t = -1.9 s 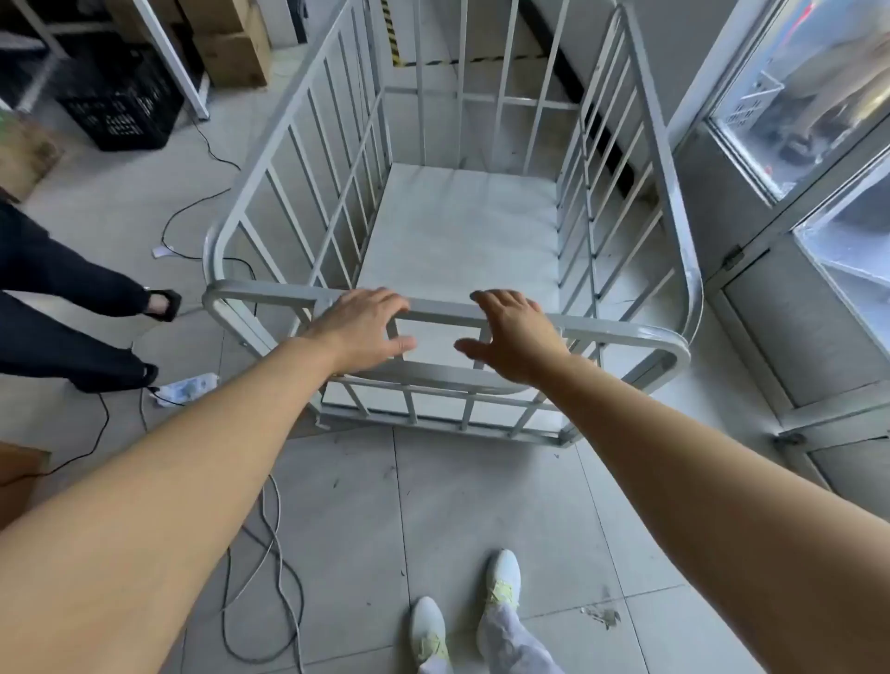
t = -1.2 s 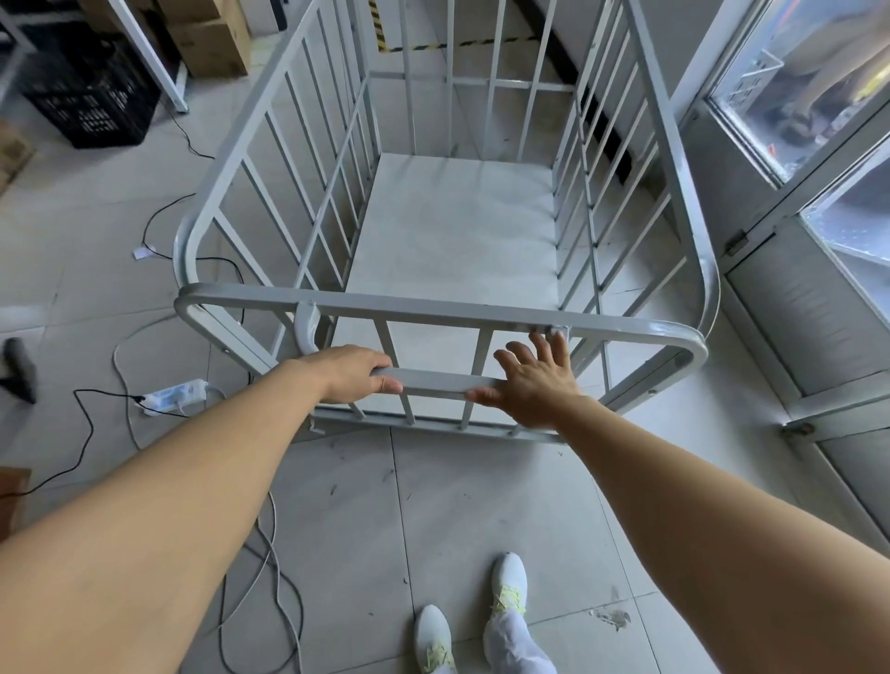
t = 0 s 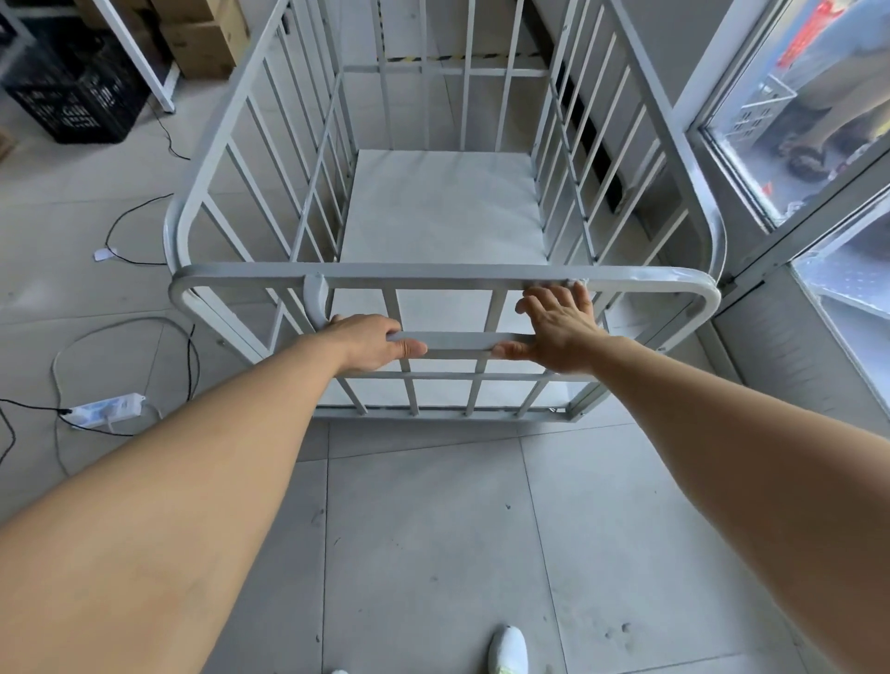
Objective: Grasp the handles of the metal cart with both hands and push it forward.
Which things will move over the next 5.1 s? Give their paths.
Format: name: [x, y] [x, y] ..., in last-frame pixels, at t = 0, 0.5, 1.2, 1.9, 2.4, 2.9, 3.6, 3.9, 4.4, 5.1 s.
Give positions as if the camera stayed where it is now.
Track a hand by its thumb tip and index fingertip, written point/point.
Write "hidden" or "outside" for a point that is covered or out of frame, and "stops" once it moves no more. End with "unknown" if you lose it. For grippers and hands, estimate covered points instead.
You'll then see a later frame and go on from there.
white metal cage cart: [441, 220] [469, 159] [491, 74] [492, 9] outside outside outside outside outside outside
left hand: [431, 344]/[390, 355] [461, 266]/[425, 281] [476, 150]/[437, 162] [490, 75]/[464, 97] [486, 41]/[462, 62] [450, 6]/[429, 28] outside outside outside outside
right hand: [491, 346]/[516, 305] [512, 270]/[534, 222] [515, 158]/[535, 111] [525, 85]/[539, 47] [517, 45]/[529, 14] [482, 9]/outside outside outside outside outside

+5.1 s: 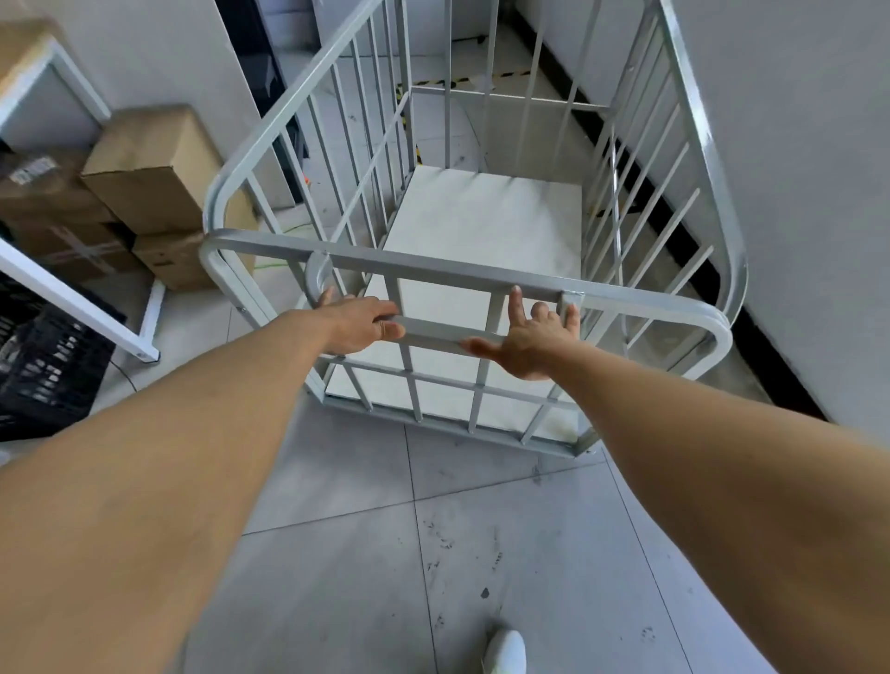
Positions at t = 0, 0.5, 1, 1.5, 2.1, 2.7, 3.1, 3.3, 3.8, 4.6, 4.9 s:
white metal cage cart: [480, 240] [485, 161] [516, 108] [538, 72] [580, 43] [600, 32] [614, 31] [615, 28] [585, 7] outside outside
left hand: [402, 322]/[390, 327] [433, 239]/[418, 250] [473, 177]/[461, 189] [502, 133]/[488, 141] [554, 100]/[540, 108] [581, 84]/[563, 98] [599, 80]/[581, 94] [600, 74]/[583, 87] [574, 47]/[557, 63] [523, 15]/[507, 30] [508, 8]/[494, 22]
right hand: [466, 338]/[518, 283] [487, 248]/[533, 207] [521, 181]/[558, 147] [547, 137]/[576, 107] [594, 103]/[611, 74] [618, 89]/[631, 61] [636, 85]/[646, 56] [636, 78]/[647, 50] [607, 52]/[620, 27] [554, 19]/[567, 1] [539, 9]/outside

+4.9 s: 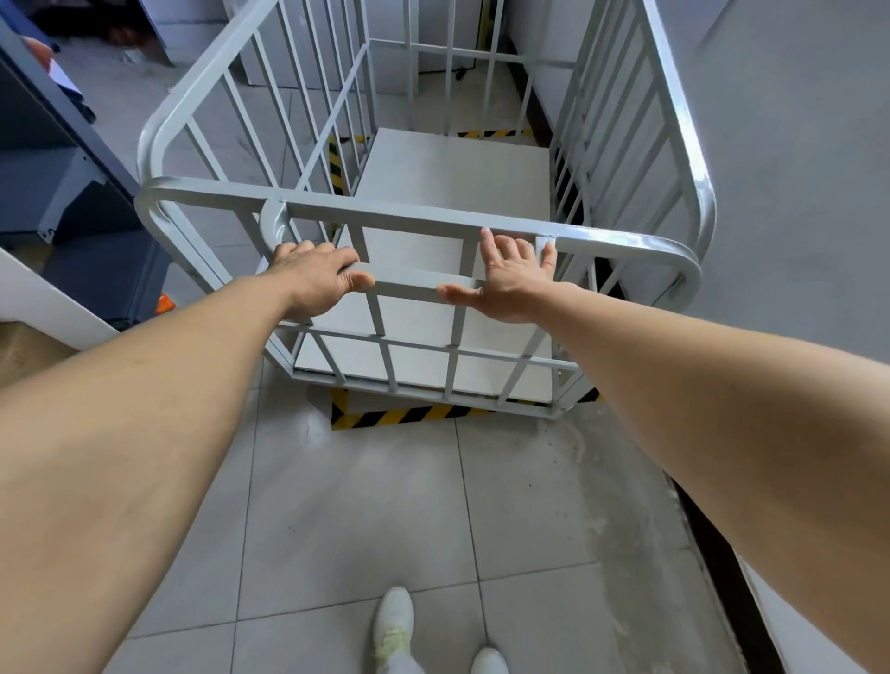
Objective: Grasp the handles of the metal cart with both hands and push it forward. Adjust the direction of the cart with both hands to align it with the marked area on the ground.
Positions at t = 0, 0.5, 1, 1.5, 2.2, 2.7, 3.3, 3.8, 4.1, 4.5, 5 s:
white metal cage cart: [446, 200] [423, 167] [466, 153] [513, 155] [521, 128] [540, 135] [544, 109] [538, 112] [532, 113] [527, 111] [523, 111]
left hand: [372, 270]/[353, 273] [345, 237]/[330, 245] [458, 212]/[436, 183] [490, 242]/[488, 192] [481, 219]/[479, 171] [444, 191]/[451, 165] [543, 183]/[526, 201] [536, 195]/[517, 209] stops
right hand: [439, 286]/[484, 224] [422, 254]/[459, 203] [524, 233]/[537, 196] [567, 233]/[548, 193] [572, 203]/[571, 207] [576, 206]/[569, 219] [584, 165]/[613, 160] [572, 167]/[568, 164] [572, 163]/[573, 162] [572, 161]/[571, 159] [565, 162]/[567, 162]

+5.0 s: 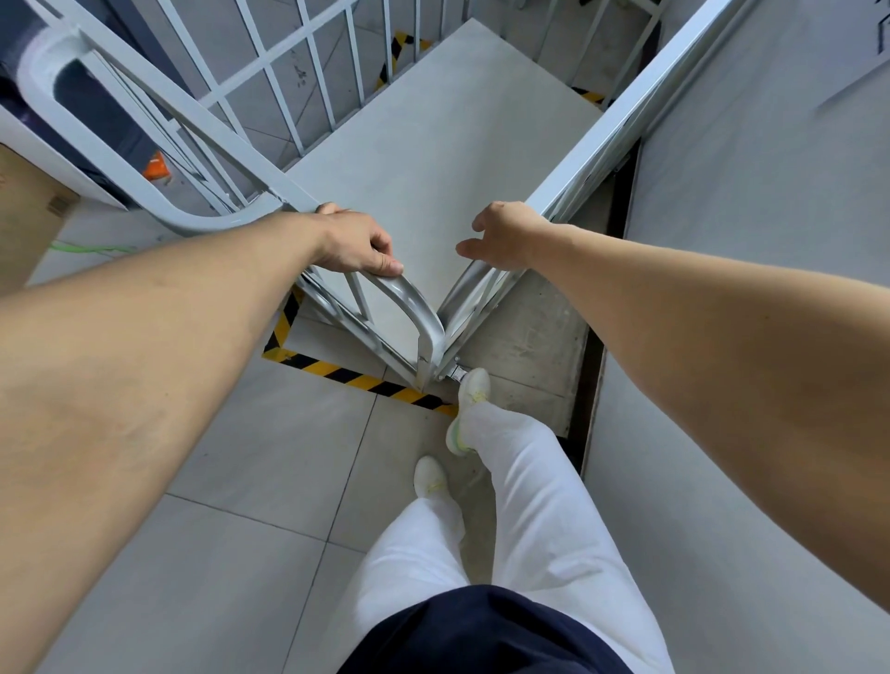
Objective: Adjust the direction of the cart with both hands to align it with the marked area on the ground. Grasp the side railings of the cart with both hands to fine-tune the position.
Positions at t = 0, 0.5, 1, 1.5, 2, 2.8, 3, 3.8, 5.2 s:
left hand: [405, 263]/[387, 267] [403, 265]/[384, 271] [406, 273]/[382, 278] [401, 267]/[388, 274] [405, 259]/[397, 266] [400, 260]/[392, 265] [400, 260]/[392, 265] [261, 134]/[278, 135] outside
right hand: [459, 242]/[485, 233] [463, 256]/[500, 266] [463, 261]/[492, 261] [466, 259]/[516, 262] [466, 265]/[502, 255] [456, 261]/[489, 259] [460, 256]/[497, 256] [312, 150]/[337, 164] outside

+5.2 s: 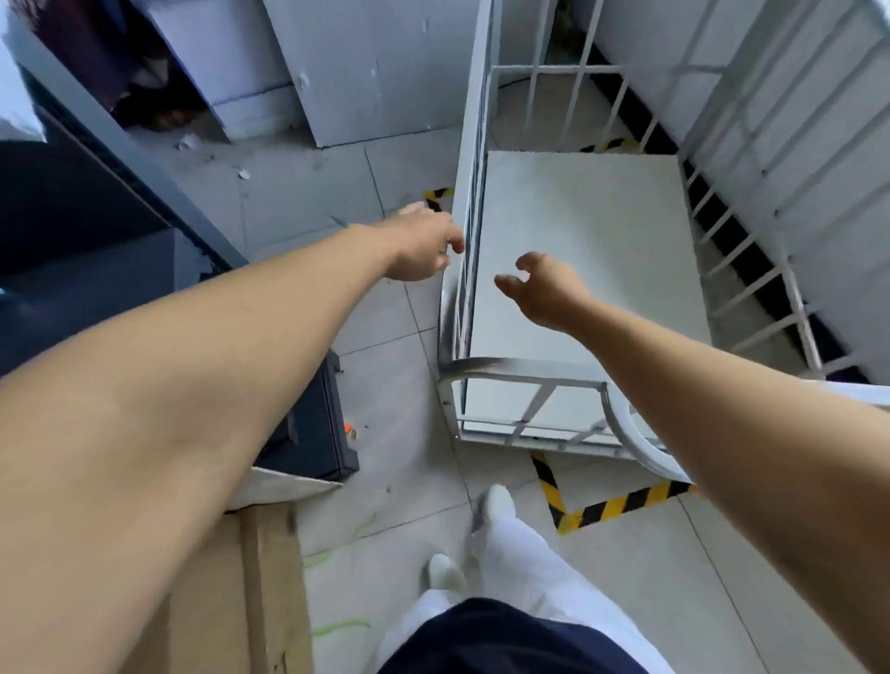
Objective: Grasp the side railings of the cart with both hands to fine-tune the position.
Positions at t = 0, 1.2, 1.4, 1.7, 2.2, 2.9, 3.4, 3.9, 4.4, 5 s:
white metal cage cart: [591, 257] [591, 257] [591, 257] [591, 257] [603, 258] [590, 265] [591, 268] [592, 267] [600, 266] [604, 271]
left hand: [449, 253]/[460, 244] [520, 144]/[546, 152] [521, 174]/[544, 185] [505, 195]/[520, 215] [449, 215]/[469, 238] [469, 230]/[483, 235] [494, 255]/[506, 262] [502, 268]/[517, 275] [516, 283]/[530, 292] [527, 298]/[548, 308]
right hand: [499, 273]/[519, 271] [520, 153]/[554, 171] [534, 177]/[563, 201] [529, 205]/[550, 240] [472, 233]/[471, 267] [495, 270]/[491, 289] [521, 286]/[512, 314] [534, 299]/[523, 327] [549, 324]/[543, 348] [567, 337]/[556, 364]

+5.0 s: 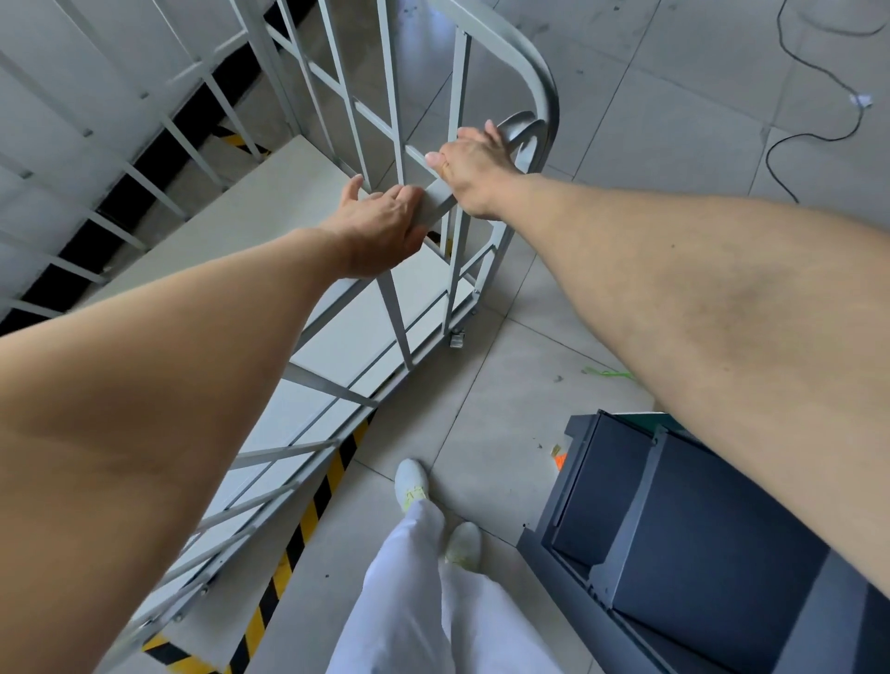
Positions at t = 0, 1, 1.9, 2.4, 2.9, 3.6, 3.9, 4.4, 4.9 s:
white metal cage cart: [236, 306] [230, 292] [245, 268] [240, 275] [233, 270] [253, 203] stops
left hand: [424, 217]/[407, 207] [428, 214]/[410, 208] [425, 190]/[412, 184] [426, 180]/[414, 182] [429, 181]/[415, 176] outside outside outside outside
right hand: [436, 150]/[452, 172] [439, 148]/[455, 167] [441, 124]/[452, 151] [447, 118]/[453, 150] [459, 115]/[451, 133] outside outside outside outside

